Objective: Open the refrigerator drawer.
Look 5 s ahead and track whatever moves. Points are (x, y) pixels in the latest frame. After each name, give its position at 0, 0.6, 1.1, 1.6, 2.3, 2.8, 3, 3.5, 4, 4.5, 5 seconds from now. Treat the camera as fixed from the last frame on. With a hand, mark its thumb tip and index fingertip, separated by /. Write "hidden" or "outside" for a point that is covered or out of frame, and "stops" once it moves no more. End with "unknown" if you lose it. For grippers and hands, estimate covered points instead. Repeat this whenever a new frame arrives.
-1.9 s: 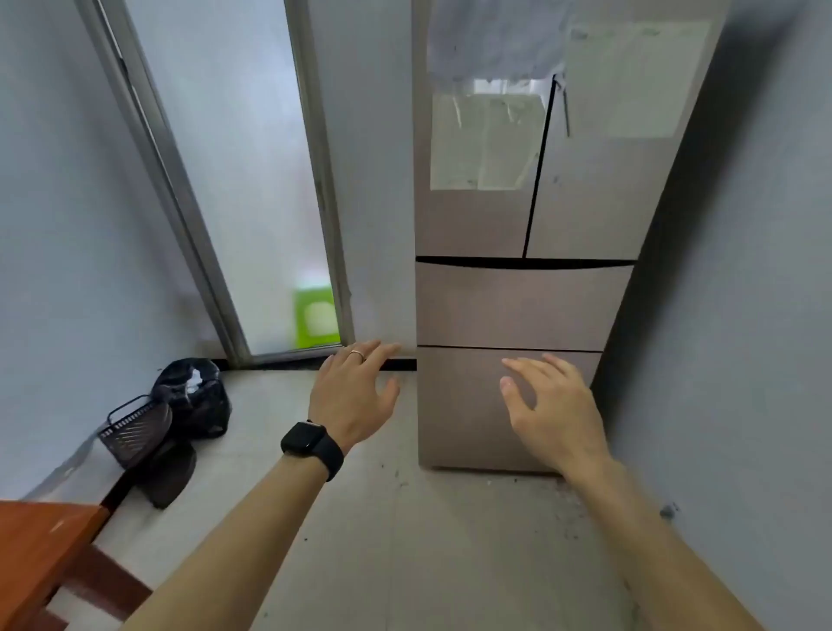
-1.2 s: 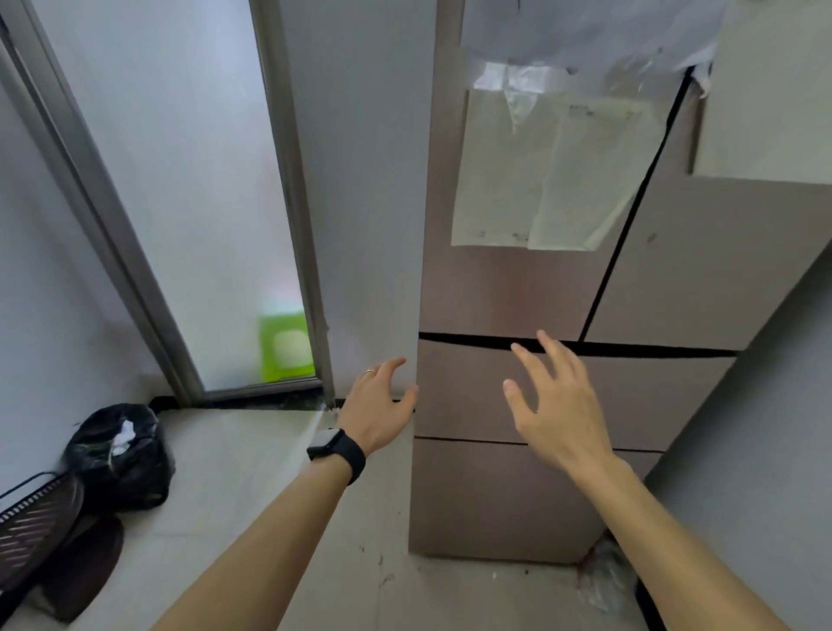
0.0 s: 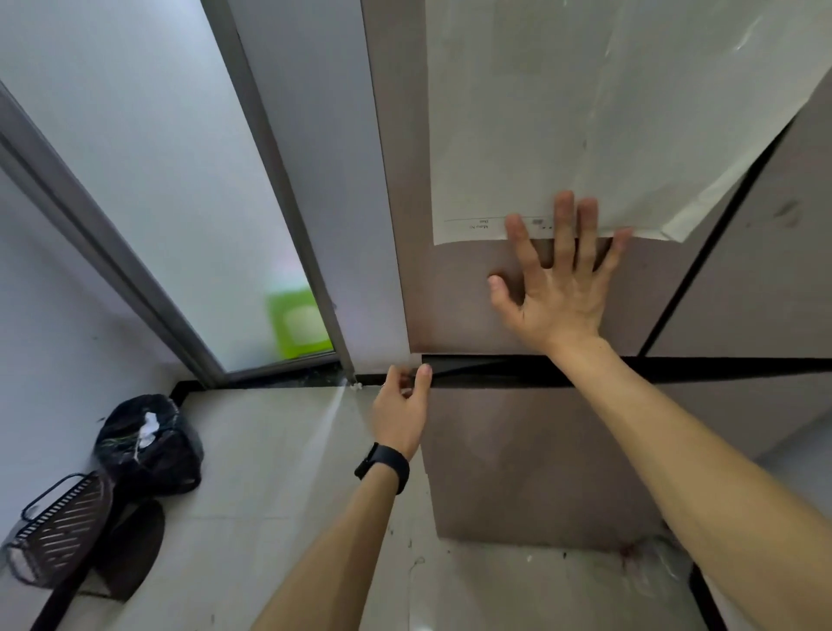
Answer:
refrigerator compartment door: (611, 423) (632, 482) outside outside outside outside outside stops
clear plastic refrigerator drawer: hidden (632, 389) (632, 389) (632, 389) (632, 389) (632, 389) (632, 389) (632, 389) (598, 380) (599, 405) (607, 440)
left hand: (426, 366)/(424, 382) (554, 374)/(572, 322) (671, 414)/(725, 357) (726, 380)/(766, 311) (717, 379)/(765, 310) (701, 372)/(761, 315) (637, 350)/(697, 303) (590, 339)/(636, 309) (599, 334)/(647, 302) stops
right hand: (494, 273)/(519, 211) (590, 419)/(588, 406) (768, 535)/(800, 487) outside outside outside (819, 516)/(812, 474) (584, 386)/(580, 380) (591, 353)/(575, 356) (591, 384)/(579, 389) (615, 456)/(599, 467)

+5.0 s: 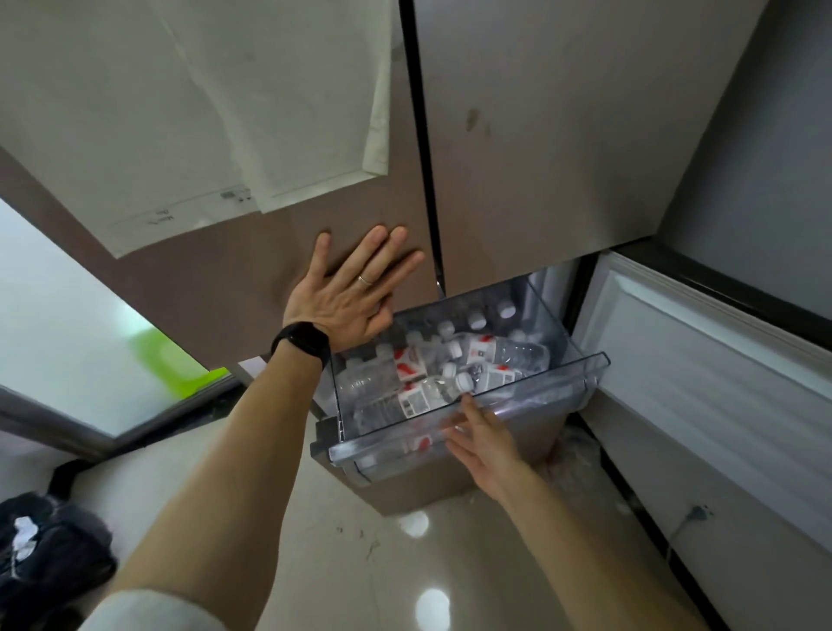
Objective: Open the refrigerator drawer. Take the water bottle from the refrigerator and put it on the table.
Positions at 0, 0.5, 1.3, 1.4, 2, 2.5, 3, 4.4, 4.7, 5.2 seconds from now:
clear plastic refrigerator drawer: (458, 384) (473, 408) (470, 402) (470, 402) (470, 402) (470, 402) (470, 402) (470, 402) hidden hidden
water bottle with red label: (390, 371) (390, 371) (412, 402) (416, 401) (429, 379) (389, 407) (369, 418) outside hidden hidden
water bottle with red label: (411, 402) (411, 402) (434, 440) (436, 440) (434, 434) (460, 407) (439, 404) outside outside hidden
left hand: (392, 294)/(416, 249) (392, 296)/(416, 251) (411, 419)/(397, 382) (419, 418)/(405, 380) (449, 398)/(419, 358) (415, 409)/(383, 374) (401, 421)/(365, 390) outside unknown
right hand: (459, 399)/(453, 413) (480, 449)/(470, 457) (471, 423)/(474, 411) (463, 429)/(472, 408) (463, 413)/(477, 416) (447, 364)/(473, 367) (407, 392)/(428, 365) outside unknown

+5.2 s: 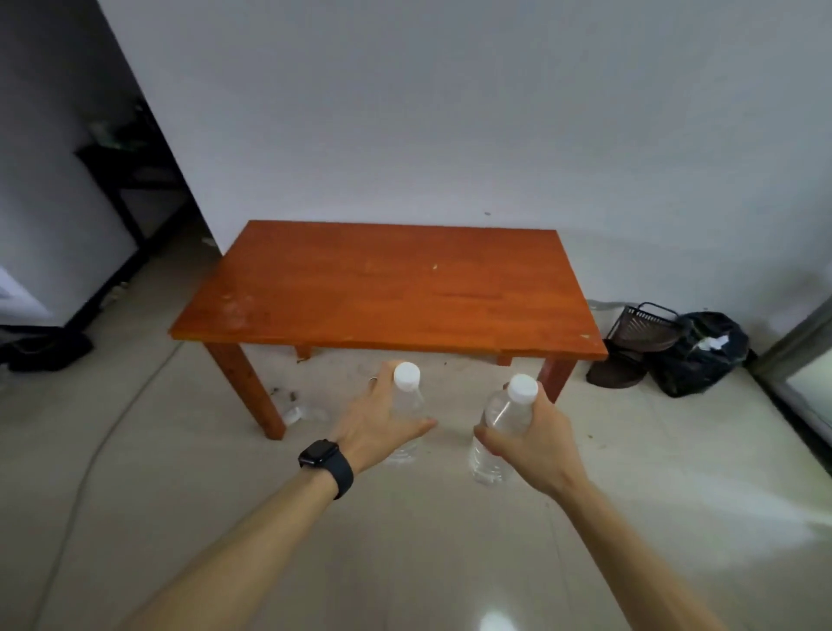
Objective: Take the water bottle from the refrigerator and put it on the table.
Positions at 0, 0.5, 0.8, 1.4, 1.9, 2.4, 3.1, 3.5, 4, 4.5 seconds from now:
water bottle with red label: (404, 412) (326, 336) (297, 295) (286, 257) (288, 223) stops
water bottle with red label: (503, 428) (396, 331) (363, 289) (322, 244) (308, 206) (305, 202) (299, 199) (302, 204) stops
left hand: (440, 418)/(408, 372) (342, 314)/(313, 282) (310, 264)/(284, 240) (286, 223)/(276, 212) (286, 197)/(278, 186) (283, 200)/(277, 182) (281, 198)/(273, 182) (281, 199)/(271, 185) (287, 198)/(289, 194) (426, 245)/(441, 242)
right hand: (477, 432)/(501, 398) (368, 327)/(389, 304) (340, 279)/(356, 262) (300, 229)/(322, 220) (289, 192)/(309, 185) (291, 194)/(302, 181) (281, 190)/(301, 179) (285, 200)/(306, 189) (306, 197)/(311, 193) (431, 253)/(445, 254)

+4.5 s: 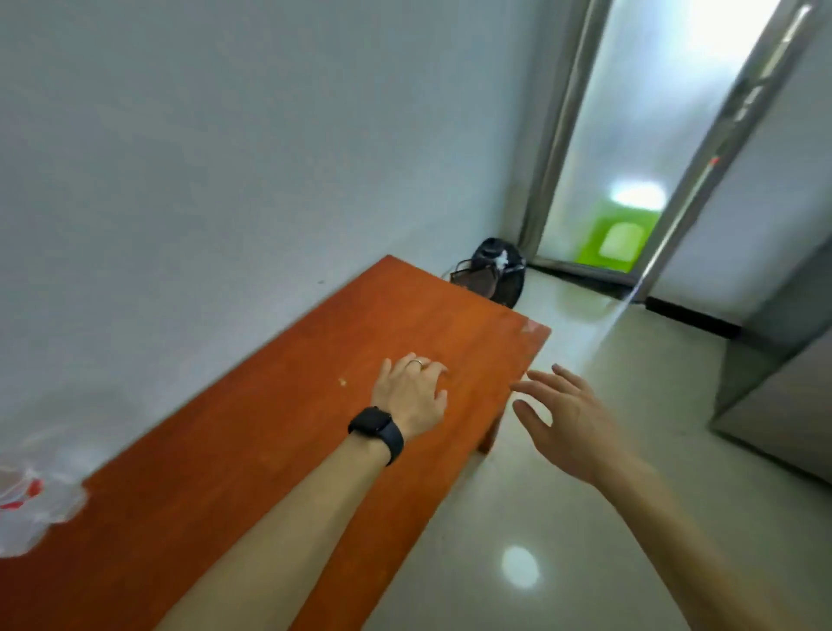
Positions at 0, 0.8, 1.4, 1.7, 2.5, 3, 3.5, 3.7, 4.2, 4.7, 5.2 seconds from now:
left hand: (445, 385)/(445, 365) outside outside outside outside outside outside outside outside outside outside
right hand: (514, 399)/(507, 382) outside outside outside outside outside outside outside outside outside outside

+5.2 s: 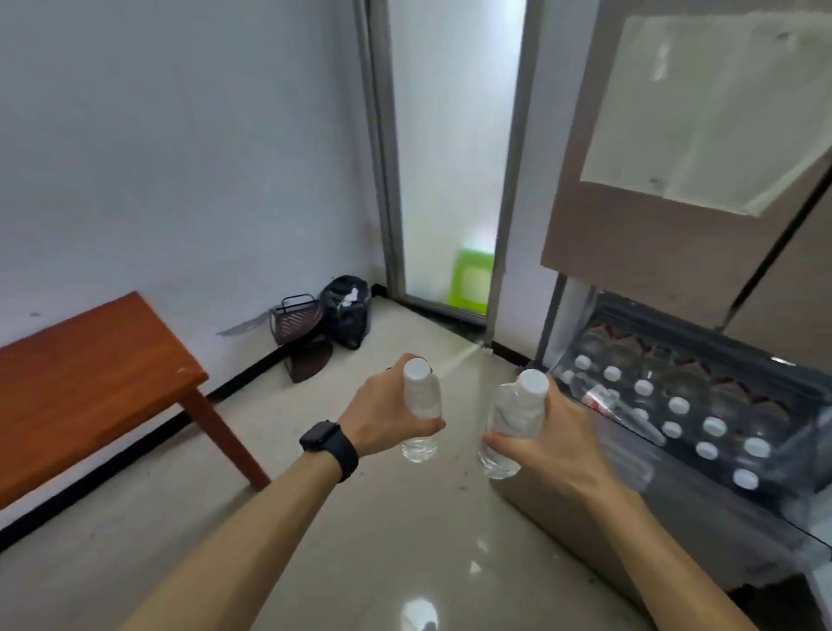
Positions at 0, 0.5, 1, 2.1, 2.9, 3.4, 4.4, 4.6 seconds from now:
water bottle with red label: (514, 423) outside outside outside outside outside outside outside
water bottle with red label: (420, 410) outside outside outside outside outside outside outside
left hand: (445, 422)/(427, 379) outside outside outside outside outside outside outside
right hand: (486, 438)/(514, 399) outside outside outside outside outside outside outside

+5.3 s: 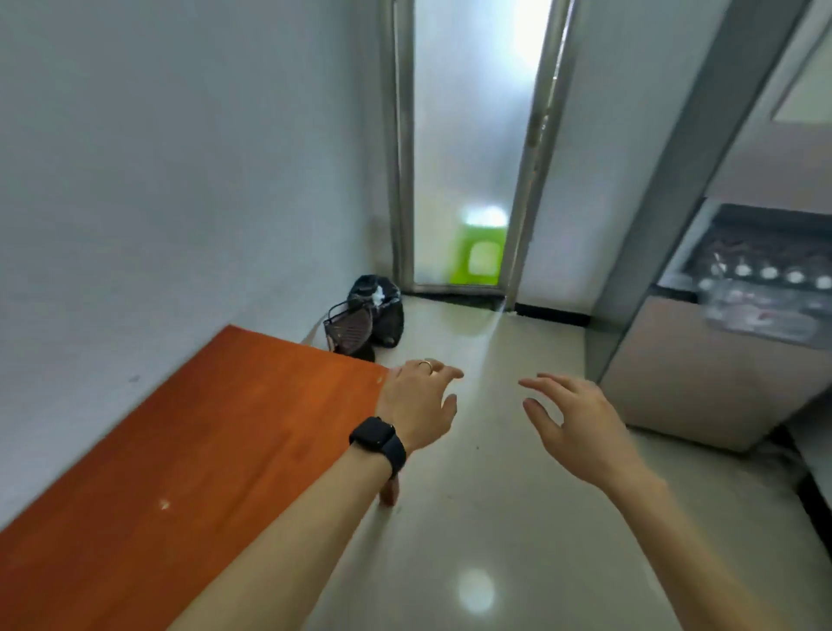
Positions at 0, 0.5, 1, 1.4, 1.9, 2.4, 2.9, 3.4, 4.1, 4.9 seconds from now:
water bottle with red label: hidden (753, 299) (753, 299) (753, 299) (748, 297) (722, 315) (759, 311) (821, 298) (799, 305) (804, 255)
water bottle with red label: hidden (766, 325) (766, 325) (766, 325) (766, 325) (758, 326) (774, 323) (793, 272) (799, 275) (796, 227)
left hand: (456, 392)/(463, 369) (731, 348)/(742, 332) (780, 299)/(786, 289) (782, 286)/(788, 277) (757, 289)/(756, 286) (758, 320)/(731, 321) (767, 316)/(737, 318) (798, 277)/(792, 263) (814, 284)/(805, 266) (814, 234)/(791, 217)
right hand: (527, 401)/(519, 378) outside outside outside (800, 280)/(793, 274) (747, 303)/(749, 289) (788, 298)/(788, 288) (830, 283)/outside (812, 284)/(813, 276) (831, 236)/(828, 224)

